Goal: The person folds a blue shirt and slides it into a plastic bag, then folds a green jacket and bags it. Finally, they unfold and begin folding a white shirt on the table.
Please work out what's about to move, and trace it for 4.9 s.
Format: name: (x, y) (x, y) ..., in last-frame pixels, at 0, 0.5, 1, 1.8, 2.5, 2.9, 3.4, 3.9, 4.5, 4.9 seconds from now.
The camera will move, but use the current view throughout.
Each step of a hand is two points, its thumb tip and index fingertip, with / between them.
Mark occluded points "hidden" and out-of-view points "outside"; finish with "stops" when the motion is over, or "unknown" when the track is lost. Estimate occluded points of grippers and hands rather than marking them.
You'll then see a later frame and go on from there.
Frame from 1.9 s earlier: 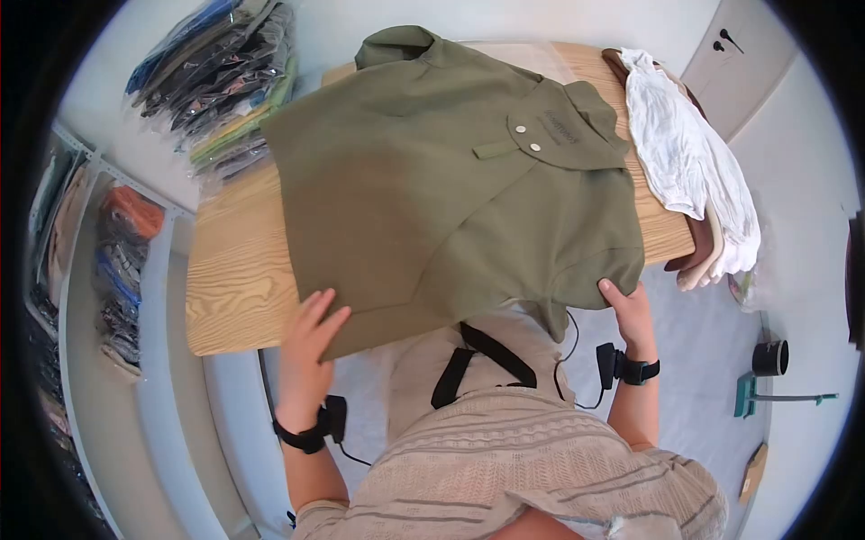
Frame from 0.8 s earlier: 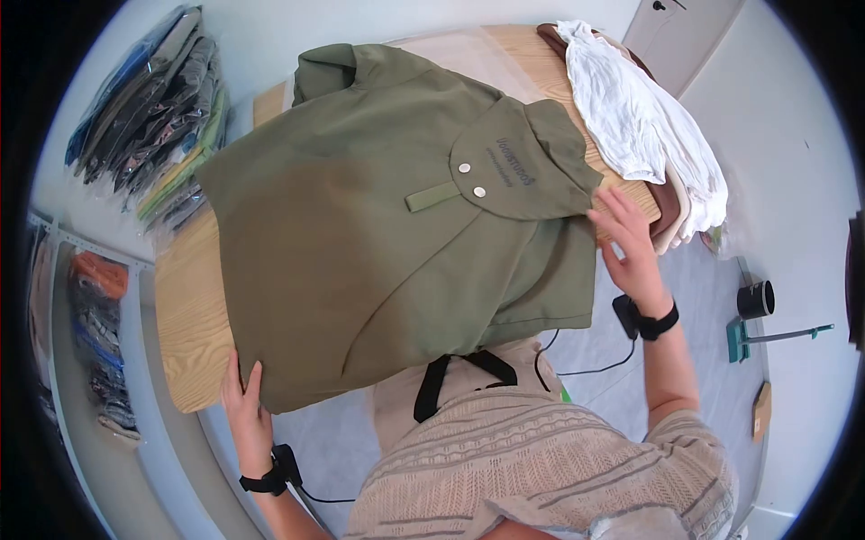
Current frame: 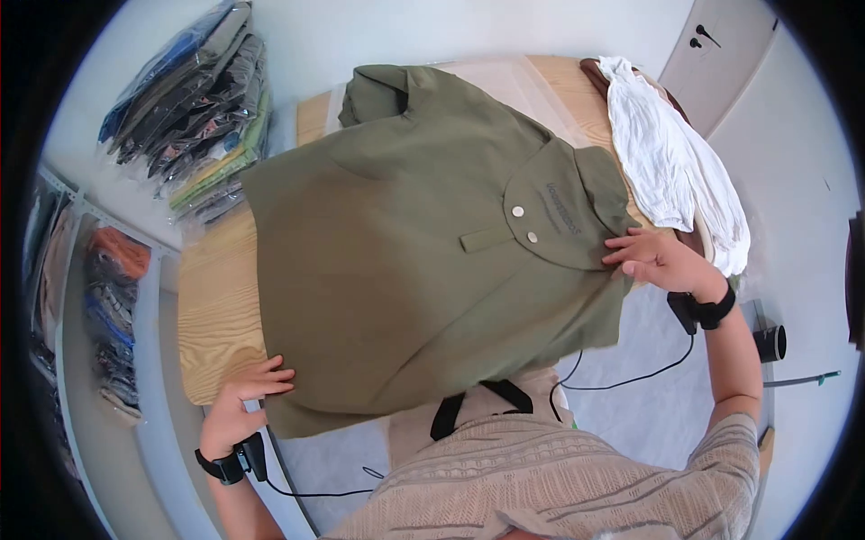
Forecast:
olive green jacket: (426, 256) (422, 229) (416, 237) (437, 277) (453, 250) (456, 254) (442, 267) (422, 250) (434, 248) (436, 250)
left hand: (277, 407)/(290, 387) (254, 213)/(265, 197) (292, 163)/(300, 149) (266, 286)/(271, 244) (260, 276)/(276, 244) (259, 275)/(265, 238) (250, 252)/(250, 237) (259, 218)/(243, 200) (241, 225)/(237, 222) (281, 300)/(289, 263)
right hand: (625, 270)/(620, 271) (492, 48)/(496, 64) (424, 88)/(434, 90) (594, 192)/(570, 176) (578, 123)/(571, 107) (590, 162)/(586, 134) (549, 118)/(573, 144) (542, 112)/(531, 121) (532, 132)/(537, 147) (540, 123)/(538, 121)

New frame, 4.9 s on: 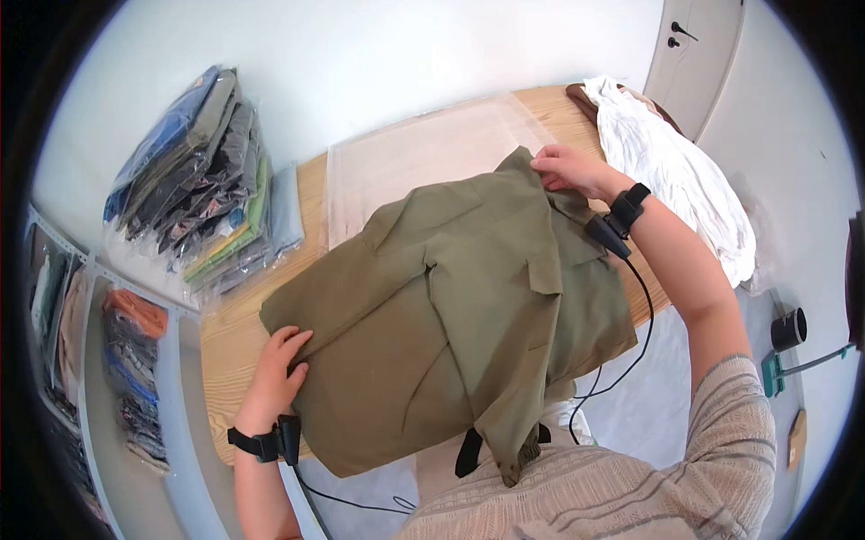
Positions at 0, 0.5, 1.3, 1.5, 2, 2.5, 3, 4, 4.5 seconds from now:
olive green jacket: (446, 310) (451, 308) (460, 325) (460, 323) (470, 301) (452, 310) (445, 311) (443, 293) (454, 266)
left hand: (303, 371)/(307, 336) (305, 368)/(309, 339) (554, 473)/(568, 435) (550, 462)/(527, 446) (466, 482)/(473, 489) (337, 399)/(314, 364) (277, 313)/(268, 291) (285, 285)/(264, 271) (307, 247)/(293, 215)
right hand: (533, 170)/(531, 166) (540, 168)/(529, 155) (569, 226)/(532, 223) (568, 226)/(535, 217) (555, 177)/(531, 175) (548, 186)/(532, 181) (521, 169)/(529, 173) (540, 150)/(548, 134) (548, 137)/(548, 114)

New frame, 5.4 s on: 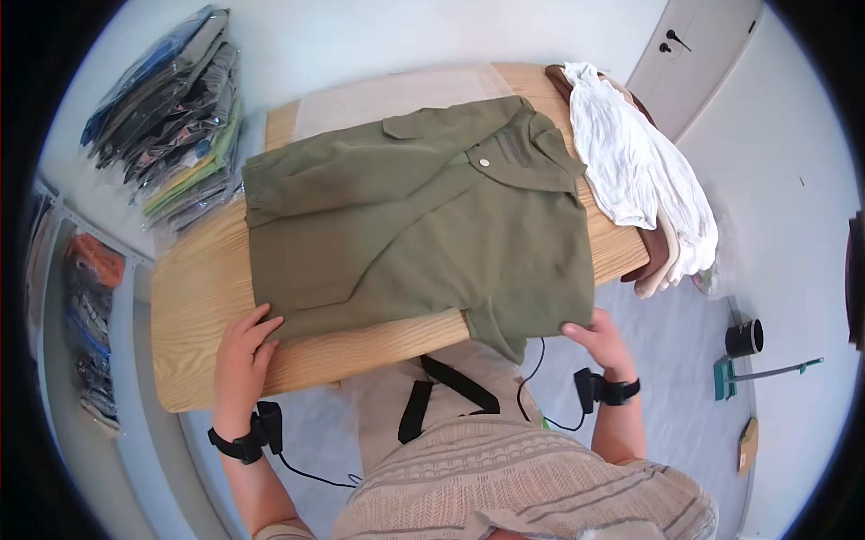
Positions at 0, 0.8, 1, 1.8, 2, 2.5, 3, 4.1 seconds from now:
olive green jacket: (422, 223) (432, 187) (436, 188) (462, 170) (462, 169) (454, 170) (442, 188) (401, 188)
left hand: (269, 347)/(273, 321) (318, 252)/(318, 219) (415, 290)/(424, 257) (391, 118)/(392, 83) (379, 112)/(378, 81) (344, 133)/(356, 100) (296, 177)/(298, 144) (290, 212)/(282, 196)
right hand: (563, 332)/(557, 317) (565, 231)/(567, 220) (542, 260)/(542, 245) (586, 161)/(570, 172) (576, 188)/(567, 182) (570, 181)/(566, 171) (569, 186)/(563, 179) (566, 194)/(558, 183)

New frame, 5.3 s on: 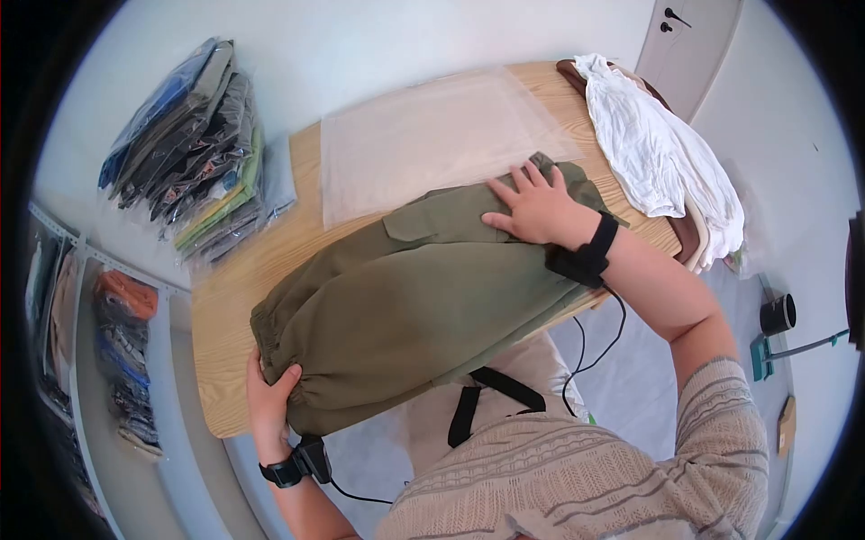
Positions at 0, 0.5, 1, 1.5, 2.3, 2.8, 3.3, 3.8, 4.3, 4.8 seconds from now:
olive green jacket: (432, 290) (430, 290) (432, 291) (429, 291) (542, 236) (522, 241) (520, 246) (516, 227) (522, 243) (522, 240)
left hand: (297, 367)/(268, 341) (295, 366)/(266, 340) (290, 366)/(267, 344) (272, 360)/(284, 344) (525, 253)/(517, 212) (499, 305)/(503, 252) (498, 310)/(500, 255) (534, 353)/(552, 300) (561, 360)/(578, 320) (560, 339)/(563, 293)
right hand: (486, 216)/(496, 179) (537, 182)/(532, 164) (485, 314)/(468, 269) (397, 336)/(387, 289) (509, 247)/(479, 238) (636, 260)/(608, 246) (552, 186)/(557, 196) (579, 197)/(579, 193) (585, 183)/(583, 190) (582, 185)/(583, 189)

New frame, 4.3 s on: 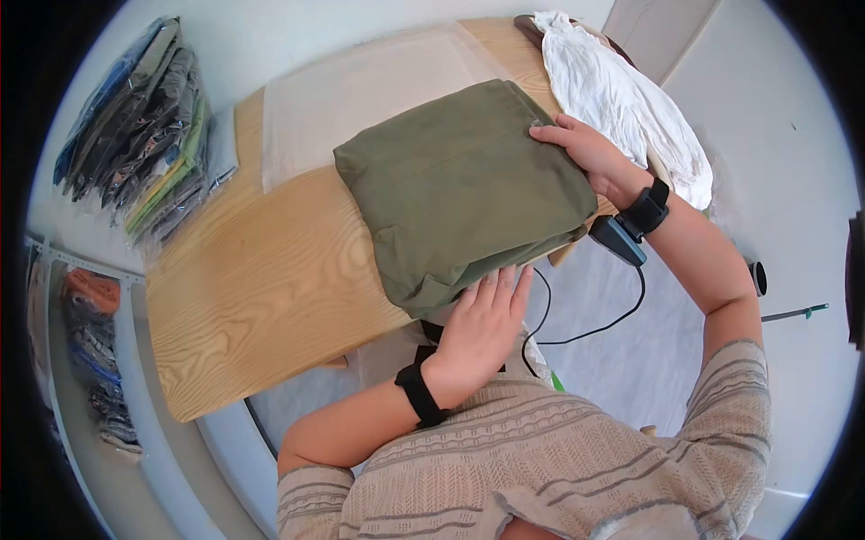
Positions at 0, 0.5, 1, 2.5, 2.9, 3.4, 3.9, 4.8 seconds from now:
olive green jacket: (462, 189) (462, 187) (458, 185) (460, 181) (456, 237) (454, 236) (446, 280) (397, 189)
left hand: (510, 314)/(527, 271) (509, 293)/(509, 242) (493, 295)/(492, 263) (392, 282)/(438, 249) (375, 377)/(403, 323) (364, 342)/(399, 293) (342, 378)/(384, 342) (235, 177)/(248, 155)
right hand: (532, 126)/(531, 135) (528, 127)/(530, 133) (496, 262)/(454, 233) (580, 251)/(550, 210) (563, 292)/(562, 268) (555, 255)/(544, 229) (553, 268)/(557, 246) (512, 107)/(484, 117)

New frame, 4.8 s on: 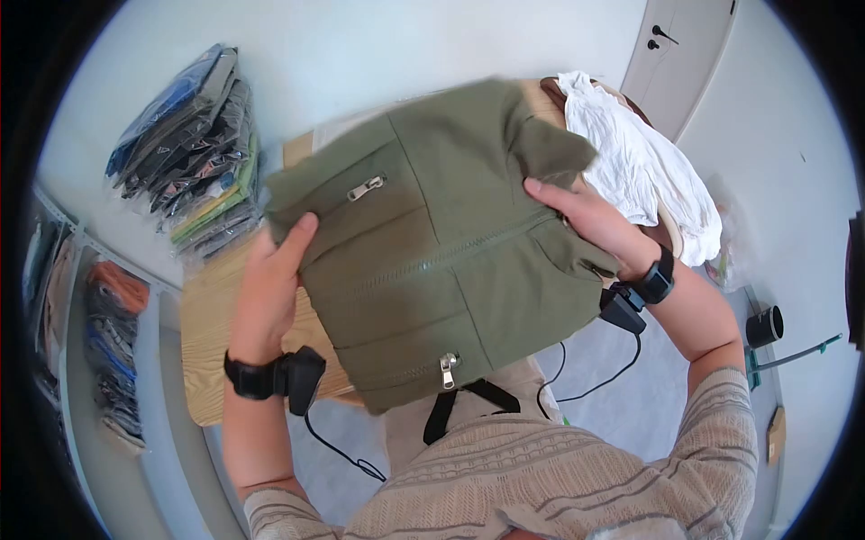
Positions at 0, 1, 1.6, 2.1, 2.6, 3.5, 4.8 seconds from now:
olive green jacket: (439, 243) (436, 266) (435, 259) (408, 267) (417, 270) (601, 259) (600, 272)
clear plastic bag: (365, 115) (365, 115) (365, 115) (365, 115) (365, 115) (365, 115) (429, 218)
left hand: (307, 216)/(314, 199) (375, 359)/(386, 328) (396, 319)/(384, 298) (381, 289)/(371, 287) (386, 293)/(370, 288) (324, 221)/(324, 204) (392, 303)/(380, 273)
right hand: (533, 179)/(511, 185) (521, 326)/(480, 292) (487, 263)/(490, 249) (431, 273)/(423, 246) (431, 284)/(418, 266) (625, 243)/(595, 234) (608, 269)/(588, 264)

